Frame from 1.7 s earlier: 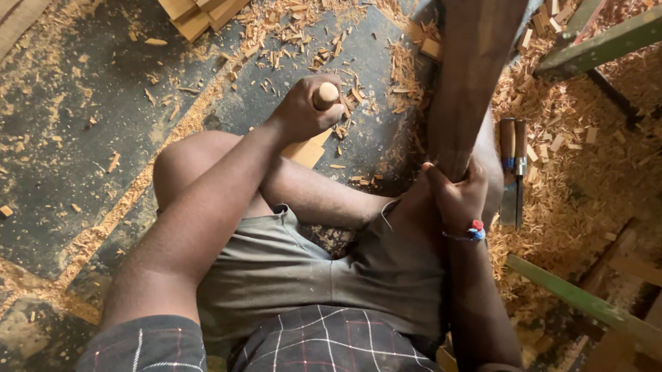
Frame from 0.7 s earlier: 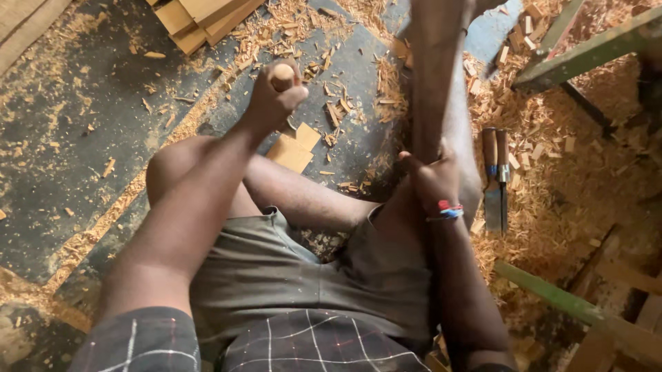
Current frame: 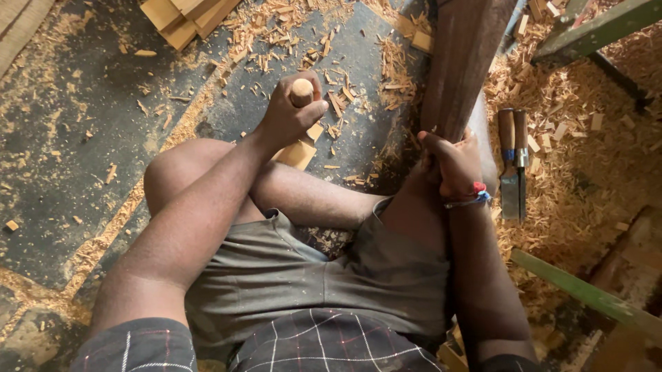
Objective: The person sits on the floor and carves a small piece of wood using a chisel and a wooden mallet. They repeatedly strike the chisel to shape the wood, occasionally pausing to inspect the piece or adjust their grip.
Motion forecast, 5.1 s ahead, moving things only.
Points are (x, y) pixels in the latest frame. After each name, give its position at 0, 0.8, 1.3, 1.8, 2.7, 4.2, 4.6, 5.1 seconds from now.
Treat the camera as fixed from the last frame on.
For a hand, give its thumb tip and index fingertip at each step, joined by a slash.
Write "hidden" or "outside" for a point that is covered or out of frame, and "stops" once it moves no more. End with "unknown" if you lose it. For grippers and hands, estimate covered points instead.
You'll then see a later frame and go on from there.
wide chisel with light wooden handle: (301, 96) (316, 101) (325, 103) (300, 87) (327, 107) (324, 106) (324, 113) (318, 115)
tapered wooden mallet: (460, 62) (490, 65) (615, 93) (426, 67) (487, 86) (621, 58) (442, 52) (358, 85)
left hand: (324, 107)/(313, 105) (336, 110)/(328, 109) (342, 111)/(335, 108) (324, 98)/(315, 99) (345, 114)/(337, 113) (339, 115)/(330, 115) (338, 121)/(331, 120) (332, 122)/(326, 120)
right hand: (422, 135)/(430, 136) (434, 132)/(449, 122) (518, 84)/(516, 86) (438, 163)/(450, 151) (445, 148)/(456, 144) (515, 96)/(529, 92) (444, 123)/(470, 107) (422, 124)/(447, 117)

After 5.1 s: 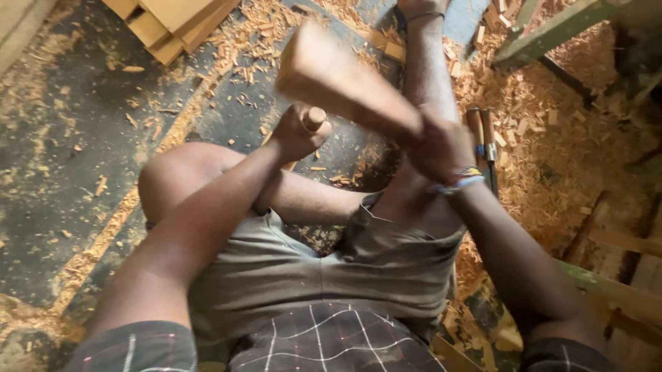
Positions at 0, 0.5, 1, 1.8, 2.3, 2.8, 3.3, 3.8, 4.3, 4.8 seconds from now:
wide chisel with light wooden handle: (313, 120) (314, 117) (314, 113) (308, 89) (304, 94) (296, 96) (293, 97) (280, 89) (293, 105) (283, 88)
tapered wooden mallet: (350, 91) (341, 100) (358, 59) (417, 69) (423, 72) (565, 33) (545, 16) (469, 43) (386, 48) (317, 88)
left hand: (327, 127)/(321, 125) (329, 127)/(320, 126) (328, 112)/(322, 110) (331, 92)/(318, 92) (325, 101)/(313, 100) (315, 110)/(306, 104) (311, 109)/(302, 105) (307, 105)/(298, 102) (310, 105)/(304, 105) (314, 112)/(309, 98)
right hand: (410, 125)/(432, 117) (402, 124)/(418, 122) (392, 117)/(408, 103) (400, 120)/(403, 118) (402, 125)/(402, 124) (494, 74)/(511, 51) (508, 14)/(508, 8) (420, 98)/(428, 102) (413, 106)/(425, 84) (397, 96)/(399, 95)

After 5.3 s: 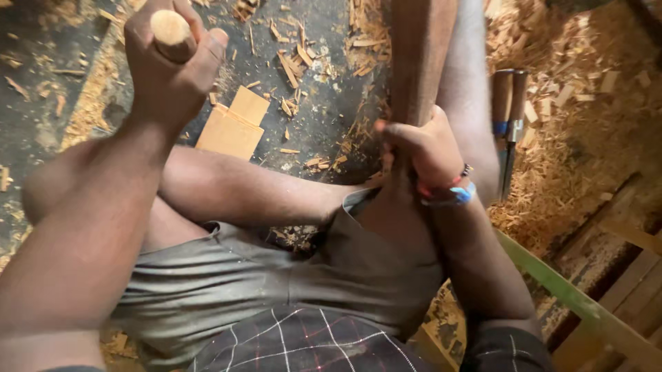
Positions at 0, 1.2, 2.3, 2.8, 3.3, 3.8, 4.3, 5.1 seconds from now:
wide chisel with light wooden handle: (178, 43) hidden (281, 98) (270, 89) (278, 91) (274, 81) (271, 90) (275, 105)
tapered wooden mallet: (422, 62) (356, 71) (342, 70) (336, 70) (330, 111) (330, 107) (330, 108) (341, 98)
small notched piece of wood: (232, 129) (279, 116) (263, 147) stops
left hand: (220, 39)/(198, 49) (287, 147)/(243, 109) (297, 137)/(273, 105) (324, 100)/(292, 99) (326, 97)/(297, 100) (321, 92)/(298, 96) (318, 100)/(294, 105) (320, 111)/(296, 114)
right hand: (382, 125)/(389, 125) (350, 128)/(381, 105) (362, 156)/(385, 130) (348, 168)/(372, 139) (327, 196)/(333, 174) (329, 190)/(335, 172) (329, 188)/(336, 172) (340, 178)/(348, 160)

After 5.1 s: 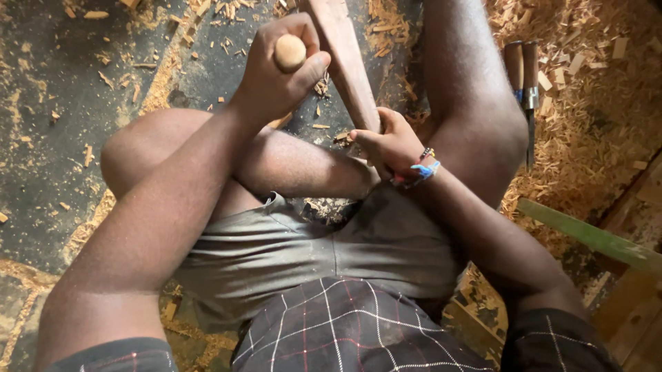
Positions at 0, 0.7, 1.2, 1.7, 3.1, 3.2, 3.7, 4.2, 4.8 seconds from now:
wide chisel with light wooden handle: (290, 55) (303, 69) (302, 64) (286, 42) (284, 67) (284, 70) (283, 82) (282, 92) hidden
tapered wooden mallet: (346, 64) (447, 48) (423, 40) (507, 47) (414, 47) (309, 65) (301, 63) (319, 58) (307, 61)
left hand: (325, 58)/(306, 62) (333, 71)/(323, 70) (329, 68)/(322, 67) (324, 44)/(309, 49) (318, 73)/(307, 61) (321, 79)/(316, 57) (319, 94)/(331, 75) (304, 96)/(300, 75) (305, 101)/(309, 82)
right hand: (350, 135)/(357, 122) (430, 80)/(479, 53) (432, 90)/(458, 52) (436, 87)/(458, 74) (429, 82)/(442, 55) (421, 90)/(428, 81) (412, 94)/(420, 76) (398, 96)/(405, 76) (417, 83)/(419, 83)

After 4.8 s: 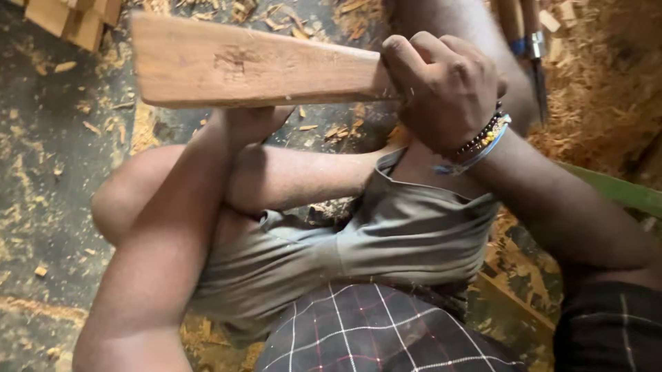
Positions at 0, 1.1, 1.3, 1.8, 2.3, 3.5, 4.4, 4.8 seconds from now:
wide chisel with light wooden handle: hidden hidden hidden hidden (239, 66) (263, 67) (261, 73) (180, 53)
tapered wooden mallet: (264, 70) (245, 47) (270, 95) (268, 60) (289, 37) (461, 8) (288, 47) (329, 13)
left hand: (291, 96)/(291, 75) (285, 115)/(301, 87) (281, 100)/(282, 70) (280, 97)/(277, 68) (272, 72)/(261, 59) (312, 76)/(290, 79) (288, 77)/(281, 65) (211, 52)/(189, 32)
right hand: (397, 62)/(398, 62) (376, 113)/(388, 86) (380, 81)/(386, 71) (374, 86)/(375, 70) (368, 85)/(377, 63) (392, 117)/(403, 75) (374, 117)/(385, 89) (344, 66)/(363, 43)

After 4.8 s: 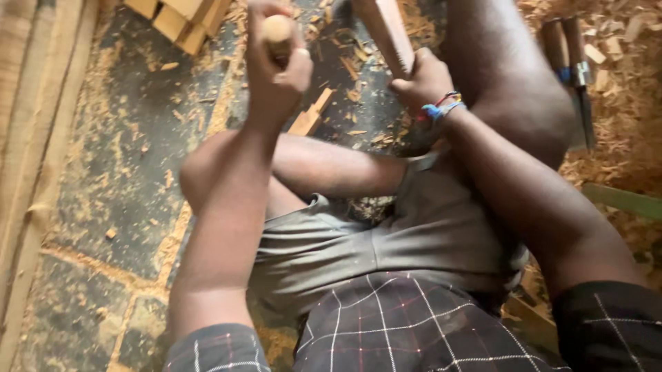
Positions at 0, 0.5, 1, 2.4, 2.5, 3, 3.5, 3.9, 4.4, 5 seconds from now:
wide chisel with light wooden handle: (277, 37) (392, 106) (452, 84) (402, 87) (403, 91) (375, 118) (378, 117) (374, 122) (375, 128) (358, 120)
tapered wooden mallet: (387, 36) (413, 21) stops
small notched piece of wood: (309, 117) (334, 130) (354, 140) (318, 125) (318, 126) (317, 128) stops
left hand: (299, 41)/(289, 22) (393, 131)/(414, 121) (341, 163)/(324, 139) (310, 152)/(287, 122) (307, 149)/(287, 127) (307, 147)/(287, 128) (308, 149)/(284, 141) (309, 147)/(289, 135) stops
right hand: (392, 82)/(411, 65) (404, 70)/(385, 71) (441, 86)/(441, 73) (414, 108)/(419, 94) (408, 120)/(415, 95) (396, 139)/(379, 114) (401, 135)/(382, 113) (391, 141)/(377, 118) (385, 144)/(373, 122) (380, 138)/(367, 115)

